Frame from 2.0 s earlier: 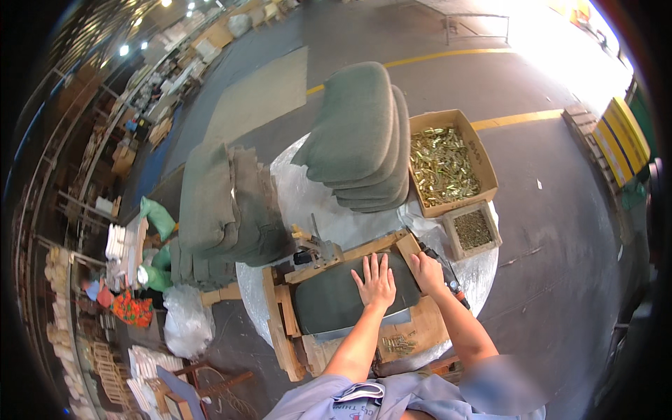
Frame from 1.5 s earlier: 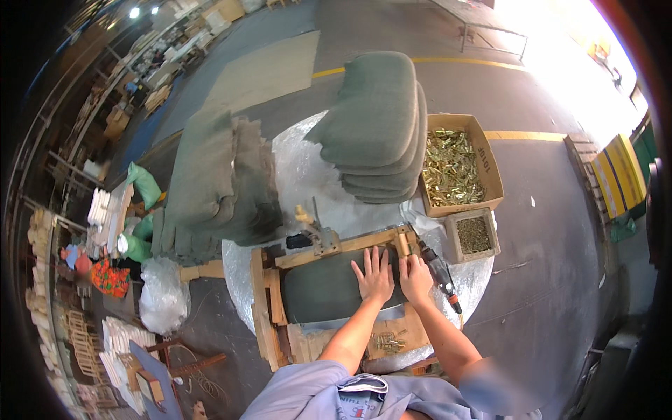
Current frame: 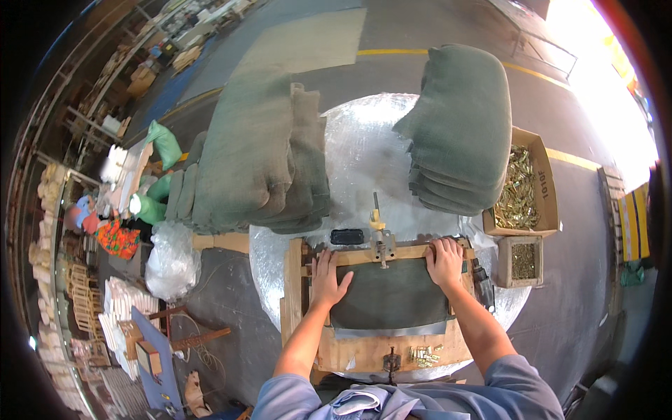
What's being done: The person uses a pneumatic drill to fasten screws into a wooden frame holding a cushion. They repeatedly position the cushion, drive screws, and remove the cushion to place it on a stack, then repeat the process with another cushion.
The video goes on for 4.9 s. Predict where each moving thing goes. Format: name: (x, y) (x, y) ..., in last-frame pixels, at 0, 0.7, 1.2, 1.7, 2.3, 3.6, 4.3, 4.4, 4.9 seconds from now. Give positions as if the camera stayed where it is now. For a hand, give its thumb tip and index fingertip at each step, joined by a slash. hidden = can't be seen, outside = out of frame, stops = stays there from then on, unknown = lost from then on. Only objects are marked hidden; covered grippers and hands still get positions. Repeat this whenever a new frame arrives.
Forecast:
left hand: (350, 273)/(333, 254) (357, 276)/(342, 253) (357, 270)/(342, 250) (361, 265)/(347, 246) (362, 266)/(348, 246) (362, 265)/(348, 246) (358, 267)/(348, 249) (355, 266)/(346, 249) (296, 316)/(285, 308)
right hand: (429, 250)/(435, 244) (431, 251)/(436, 245) (381, 402)/(373, 393) unknown

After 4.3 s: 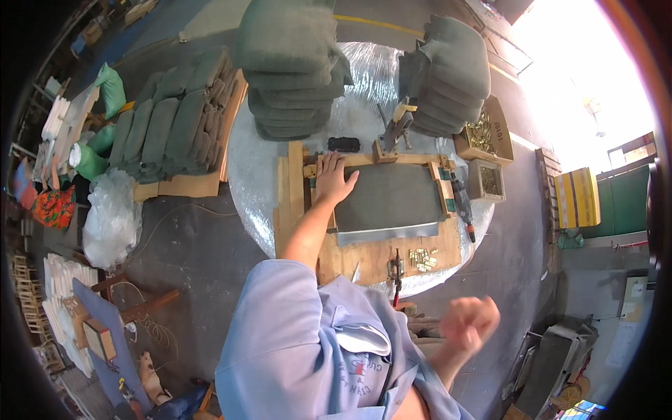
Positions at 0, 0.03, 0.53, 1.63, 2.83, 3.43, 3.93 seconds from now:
wooden bar with end blocks: (296, 191) (296, 191) (296, 191) (306, 220) (382, 234) (399, 235) (404, 238)
red-handled toggle clamp: (397, 269) (397, 269) (397, 269) (400, 266) (395, 287) (392, 264) (397, 267)
left hand: (360, 170)/(349, 155) (357, 170)/(346, 155) (286, 230)/(272, 224) (309, 229)/(304, 223) (413, 241)/(396, 236) (429, 243)/(429, 249) (408, 244)/(414, 230)
right hand: (467, 338)/(465, 334) (459, 311)/(456, 313) (408, 280)/(419, 271) (393, 284)/(405, 268) (385, 292)/(403, 272) (380, 298)/(395, 277) (384, 295)/(401, 273)

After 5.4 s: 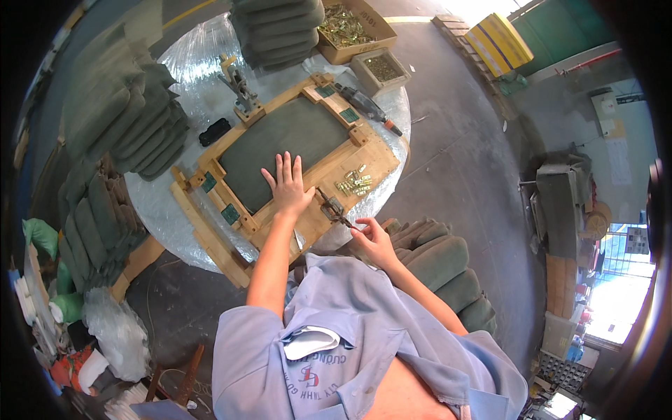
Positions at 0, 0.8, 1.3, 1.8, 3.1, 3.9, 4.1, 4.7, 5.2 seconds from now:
red-handled toggle clamp: (333, 209) (337, 215) (327, 200) (326, 198) (327, 192) (328, 204) (322, 194) (316, 192) (312, 198)
left hand: (312, 190)/(297, 155) (305, 207)/(301, 162) (303, 203)/(299, 163) (301, 198)/(297, 160) (298, 199)/(293, 161) unknown
right hand: (353, 232)/(358, 222) (358, 232)/(359, 225) (324, 189)/(328, 181) (321, 179)/(325, 176) (325, 186)/(327, 191) (332, 201)/(336, 210) (322, 180)/(326, 188) (311, 177)/(316, 187) (311, 181)/(316, 189)

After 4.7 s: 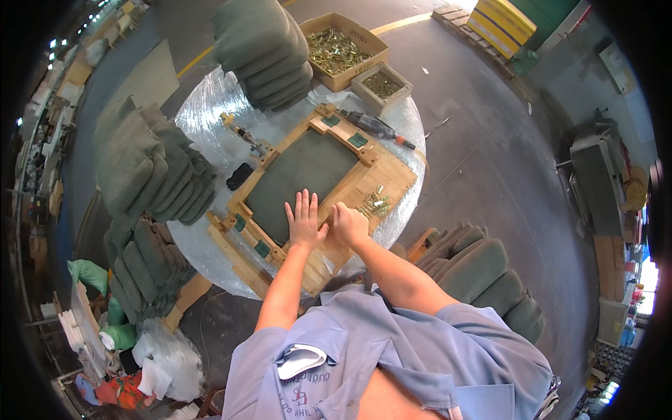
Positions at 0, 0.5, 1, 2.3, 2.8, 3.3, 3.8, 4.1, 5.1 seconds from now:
curved wooden bar: (237, 261) (237, 261) (237, 261) (237, 261) (237, 261) (237, 261) (237, 261) (237, 261) (253, 287)
red-handled toggle clamp: (338, 219) (336, 225) (354, 232) stops
left hand: (325, 226)/(313, 194) (326, 227)/(314, 196) (278, 209)/(258, 198) (267, 200)/(248, 193) (269, 199)/(250, 192) (268, 201)/(249, 194) (266, 196)/(248, 190) (263, 195)/(248, 191) (272, 302)/(254, 307)
right hand: (332, 206)/(339, 214) (332, 209)/(339, 216) (330, 148)/(335, 146) (310, 147)/(302, 126) (314, 148)/(305, 128) (298, 133)/(302, 132) (244, 96)/(242, 106) (219, 151)/(221, 143) (217, 149)/(218, 142)

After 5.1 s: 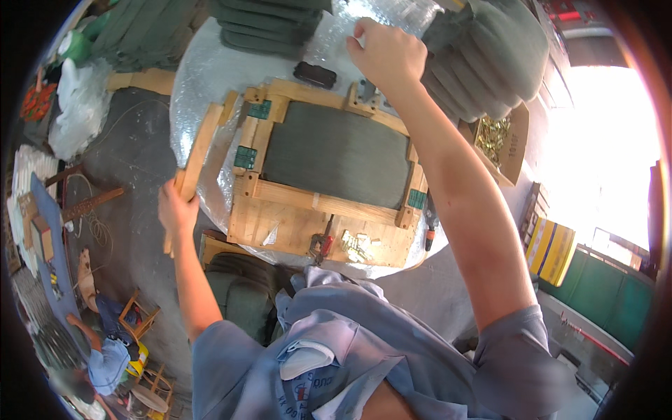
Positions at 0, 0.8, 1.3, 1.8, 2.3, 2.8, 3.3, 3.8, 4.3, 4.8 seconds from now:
curved wooden bar: (195, 163) (351, 121) stops
large yellow-handled toggle clamp: (372, 82) (368, 86) (366, 85) (361, 84) (363, 88) (370, 77) (388, 88) (382, 88) (373, 97) (373, 97)
left hand: (193, 193)/(175, 179) (355, 126)/(369, 115) (362, 137)/(373, 118) (365, 135)/(373, 119) (264, 119)/(223, 103) (279, 137)/(248, 132) (281, 141)/(249, 134) (279, 142)/(248, 136) (276, 139)/(247, 133) (246, 117)/(236, 124)
right hand: (354, 41)/(362, 38) (356, 37)/(368, 32) (357, 38)/(369, 31) (353, 37)/(365, 30) (359, 38)/(372, 33) (363, 12)/(369, 8) (378, 20)/(393, 38) (372, 43)/(380, 53) (410, 69)/(404, 71) (416, 219)/(417, 217)

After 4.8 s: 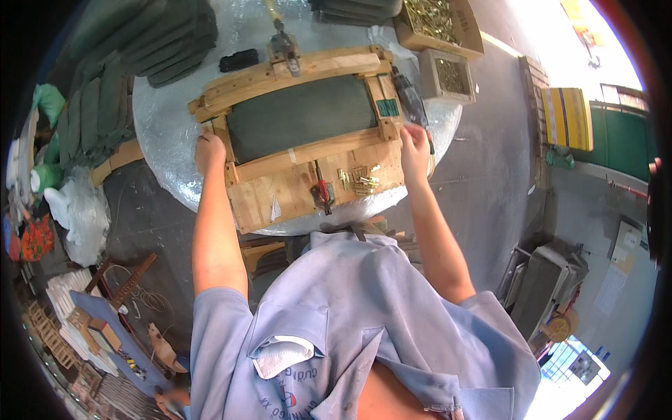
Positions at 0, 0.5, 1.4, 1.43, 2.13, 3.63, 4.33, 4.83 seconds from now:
small brass clip: hidden hidden hidden hidden (336, 175) (311, 158) (250, 137) (249, 125)
small brass clip: hidden hidden (370, 176) (369, 175) (344, 169) (323, 159) (372, 86) (366, 85)
left hand: (208, 127)/(205, 138) (203, 130)/(203, 138) (204, 129)/(201, 137) (204, 128)/(200, 136) (330, 180)/(332, 178) (304, 154)/(304, 159) (254, 139)/(250, 140) (251, 133)/(244, 136)
right hand: (403, 130)/(404, 128) (389, 74)/(394, 77) (378, 179)/(377, 168) (377, 177)/(376, 167) (349, 172)/(350, 168) (333, 157)/(333, 150) (371, 92)/(377, 82) (367, 89)/(373, 85)

